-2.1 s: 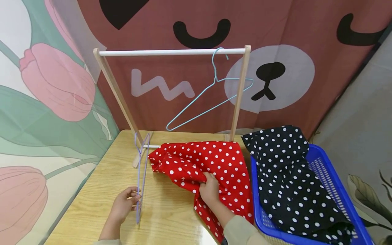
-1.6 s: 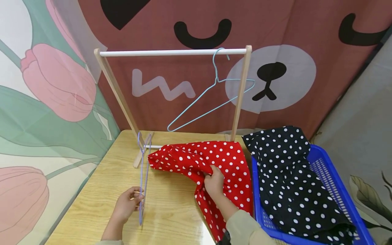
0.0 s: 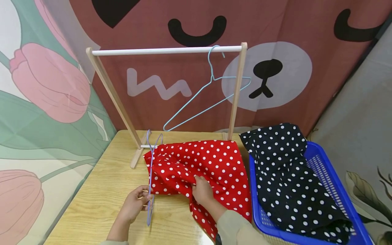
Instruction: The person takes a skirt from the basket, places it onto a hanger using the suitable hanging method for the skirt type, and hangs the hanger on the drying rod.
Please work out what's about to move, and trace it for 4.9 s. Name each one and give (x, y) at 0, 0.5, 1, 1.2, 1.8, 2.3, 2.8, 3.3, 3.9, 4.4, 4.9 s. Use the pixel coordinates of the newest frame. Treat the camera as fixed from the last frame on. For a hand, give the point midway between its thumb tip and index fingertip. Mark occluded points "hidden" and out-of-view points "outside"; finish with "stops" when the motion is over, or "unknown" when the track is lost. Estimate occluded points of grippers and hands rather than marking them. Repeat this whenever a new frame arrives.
red polka-dot skirt: (207, 174) (205, 174) (203, 176) (204, 176) (200, 178) (200, 181) (199, 181) (202, 182) stops
purple wire hanger: (151, 170) (151, 170) (149, 170) (152, 170) (161, 173) (167, 176) (172, 179) (175, 182) (176, 184) stops
left hand: (153, 194) (153, 192) (151, 192) (154, 193) (161, 198) (165, 201) (167, 205) (168, 210) (168, 214) (160, 198) (150, 182)
right hand: (195, 183) (192, 189) (188, 196) (188, 196) (185, 194) (184, 197) (182, 191) (182, 173) stops

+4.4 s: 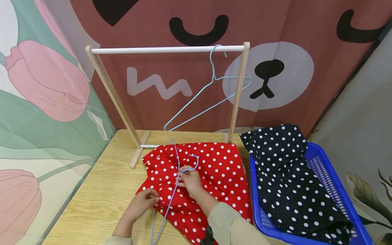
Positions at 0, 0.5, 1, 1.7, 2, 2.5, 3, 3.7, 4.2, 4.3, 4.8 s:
red polka-dot skirt: (203, 184) (203, 184) (203, 183) (204, 184) (206, 184) (192, 190) (190, 187) (185, 185) (185, 187) stops
purple wire hanger: (176, 186) (177, 187) (177, 187) (178, 188) (182, 185) (185, 183) (188, 182) (191, 182) stops
left hand: (160, 199) (150, 183) (155, 181) (157, 179) (156, 173) (153, 169) (149, 166) (141, 168) (138, 178) (137, 179) (150, 189)
right hand: (181, 172) (181, 173) (182, 173) (183, 173) (186, 171) (189, 170) (192, 168) stops

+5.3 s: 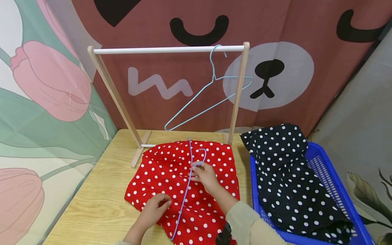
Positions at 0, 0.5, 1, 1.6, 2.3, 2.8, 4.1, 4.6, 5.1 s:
red polka-dot skirt: (184, 189) (184, 189) (184, 189) (189, 189) (188, 188) (186, 188) (183, 186) (184, 184) (180, 180)
purple wire hanger: (189, 184) (187, 182) (186, 183) (181, 178) (176, 178) (170, 178) (160, 173) (158, 165) (153, 158)
left hand: (174, 202) (181, 205) (183, 212) (179, 211) (174, 209) (171, 206) (162, 200) (160, 194) (155, 186)
right hand: (194, 166) (193, 164) (191, 166) (206, 173) (232, 181) (252, 184) (278, 197) (293, 204) (306, 210)

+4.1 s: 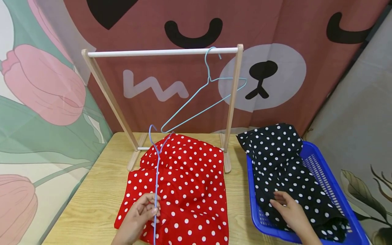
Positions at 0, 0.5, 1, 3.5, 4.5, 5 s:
red polka-dot skirt: (181, 189) (181, 186) (177, 182) (153, 158) (148, 152) (148, 154)
purple wire hanger: (157, 176) (154, 168) (149, 161) (120, 117) (112, 109) (112, 109)
black polka-dot skirt: (287, 180) (287, 180) (287, 180) (288, 181) (285, 168) hidden
left hand: (160, 203) (157, 197) (152, 189) (124, 136) (116, 125) (116, 124)
right hand: (275, 197) (290, 202) (303, 209) (331, 198) (330, 179) unknown

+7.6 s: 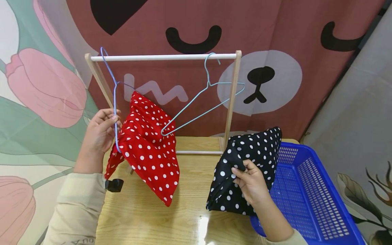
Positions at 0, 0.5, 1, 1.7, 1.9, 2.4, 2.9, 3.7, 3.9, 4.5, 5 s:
red polka-dot skirt: (147, 145) (145, 149) (144, 153) (145, 153) (146, 153) (154, 144) stops
purple wire hanger: (115, 101) (115, 105) (117, 108) (117, 108) (117, 108) (127, 106) stops
black polka-dot skirt: (246, 167) (245, 169) (244, 170) (244, 170) (244, 170) (244, 170) (244, 171) (245, 172) (245, 172) (243, 174) (242, 175)
left hand: (118, 114) (117, 117) (118, 120) (119, 121) (116, 122) (124, 128) (153, 145) (196, 185) (203, 192) (205, 194) (206, 190)
right hand: (237, 169) (226, 173) (223, 175) (222, 180) (222, 181) (223, 182) (224, 185) (227, 189) (226, 189) (234, 188) (271, 196)

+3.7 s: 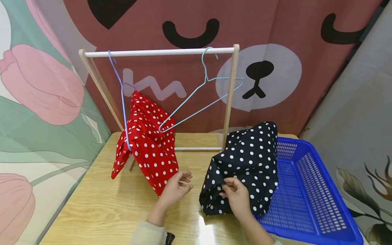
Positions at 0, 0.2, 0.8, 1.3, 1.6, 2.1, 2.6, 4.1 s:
black polka-dot skirt: (243, 167) (243, 167) (241, 169) (240, 171) (240, 171) (240, 171) (239, 170) (218, 167)
left hand: (194, 181) (201, 187) (203, 189) (204, 186) (204, 184) (204, 182) (203, 182) (169, 158)
right hand: (224, 184) (223, 184) (232, 183) (268, 191) (275, 190) (266, 189) (258, 187) (237, 175)

